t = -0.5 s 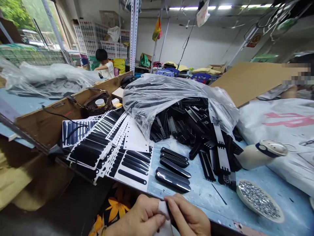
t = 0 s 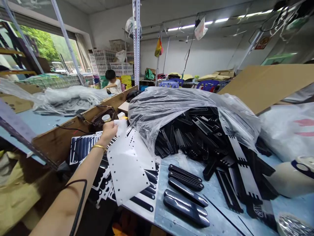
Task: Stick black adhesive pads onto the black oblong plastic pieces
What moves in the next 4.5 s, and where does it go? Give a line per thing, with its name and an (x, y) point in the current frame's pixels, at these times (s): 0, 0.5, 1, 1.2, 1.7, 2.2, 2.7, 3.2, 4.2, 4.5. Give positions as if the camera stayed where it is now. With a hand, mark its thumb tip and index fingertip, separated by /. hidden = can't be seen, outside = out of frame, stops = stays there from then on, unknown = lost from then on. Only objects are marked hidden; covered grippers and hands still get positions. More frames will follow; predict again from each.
white backing sheet: (125, 167) (128, 160) stops
black adhesive pad: hidden (202, 218) (195, 205) (203, 213) (207, 205) (197, 190) (195, 180) (188, 184) stops
left hand: (117, 125)/(119, 128) (145, 141)/(141, 133) (189, 195)/(174, 200) (194, 203)/(180, 206) (183, 181)/(181, 182) (173, 188)/(175, 189) (168, 179)/(171, 179) (172, 181)/(176, 180) stops

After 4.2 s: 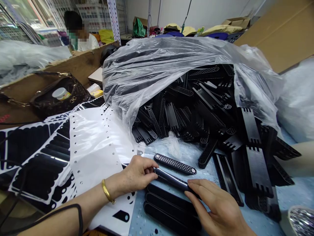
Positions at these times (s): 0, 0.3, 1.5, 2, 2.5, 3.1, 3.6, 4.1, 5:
right hand: (191, 188)/(184, 186) (194, 189)/(186, 187) (193, 189)/(186, 186) (192, 187)/(185, 186) (191, 186)/(186, 184) (191, 190)/(185, 184) (191, 190)/(184, 184) (201, 196)/(200, 191) (190, 184)/(190, 184)

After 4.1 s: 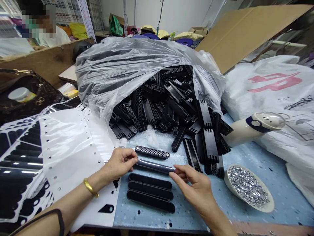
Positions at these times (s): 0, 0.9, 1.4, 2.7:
left hand: (140, 160)/(137, 163) (139, 161)/(138, 164) (140, 164)/(141, 163) (140, 167)/(140, 165)
right hand: (172, 171)/(172, 168) (164, 164)/(165, 165) (162, 159)/(166, 173) (162, 163)/(163, 168)

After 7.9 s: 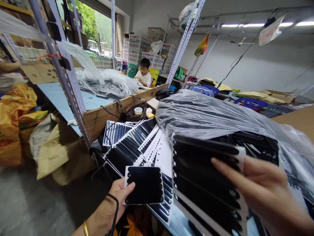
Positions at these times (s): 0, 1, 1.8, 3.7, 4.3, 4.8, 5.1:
small sheet of black pads: (144, 185) (157, 201) (169, 220) (158, 179) stops
long sheet of black pads: (209, 184) (157, 148) stops
black adhesive pad: hidden hidden hidden outside (246, 231) (254, 221) (220, 200)
left hand: (137, 181)/(143, 180) (157, 194)/(160, 189) (169, 196)/(165, 202) outside (231, 214)/(222, 210) (203, 195)/(202, 186) (199, 197)/(205, 200)
right hand: (211, 166)/(211, 163) (166, 185)/(164, 182) (196, 225)/(193, 226) unknown

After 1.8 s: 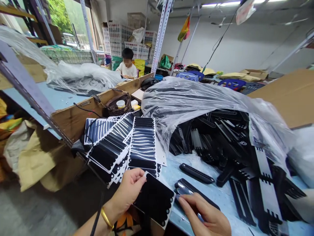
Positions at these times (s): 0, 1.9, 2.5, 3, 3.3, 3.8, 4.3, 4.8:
black oblong plastic piece: (197, 174) (197, 174) (197, 174) (197, 174) (195, 177) (203, 186) (201, 186) (199, 185)
small sheet of black pads: (154, 199) (145, 167) stops
black adhesive pad: hidden (225, 230) (217, 194) (226, 184) (200, 173) (204, 185) (202, 184) (200, 184)
left hand: (150, 179)/(147, 185) (204, 209)/(196, 207) (205, 182)/(198, 181) (185, 172)/(185, 164) (183, 174)/(188, 176) stops

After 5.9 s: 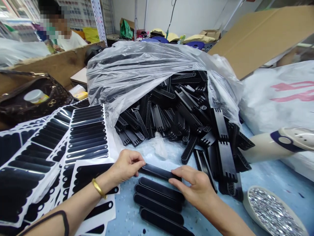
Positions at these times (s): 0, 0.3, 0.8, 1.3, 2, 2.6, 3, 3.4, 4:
black oblong plastic piece: (159, 174) (158, 174) (160, 174) (162, 172) (156, 171) (159, 177) (163, 188) (164, 183) (164, 184)
black oblong plastic piece: (165, 224) (165, 224) (165, 224) (165, 224) (165, 224) (165, 224) (161, 224) (159, 215) (159, 220)
black adhesive pad: (159, 172) (158, 172) (160, 173) (162, 171) (156, 169) (159, 175) (163, 188) (164, 182) (164, 184)
left hand: (147, 163)/(144, 168) (147, 164)/(144, 168) (147, 164)/(144, 169) (150, 168)/(149, 163) (150, 170)/(149, 173) (153, 172)/(149, 175) outside/(152, 175) outside/(155, 175) (150, 233)/(153, 173)
right hand: (172, 175)/(169, 174) (171, 177)/(169, 174) (175, 177)/(171, 173) (176, 178)/(177, 173) (166, 167)/(171, 175) (164, 169)/(168, 180) (190, 226)/(191, 200) (171, 226)/(177, 201) (185, 189)/(175, 184)

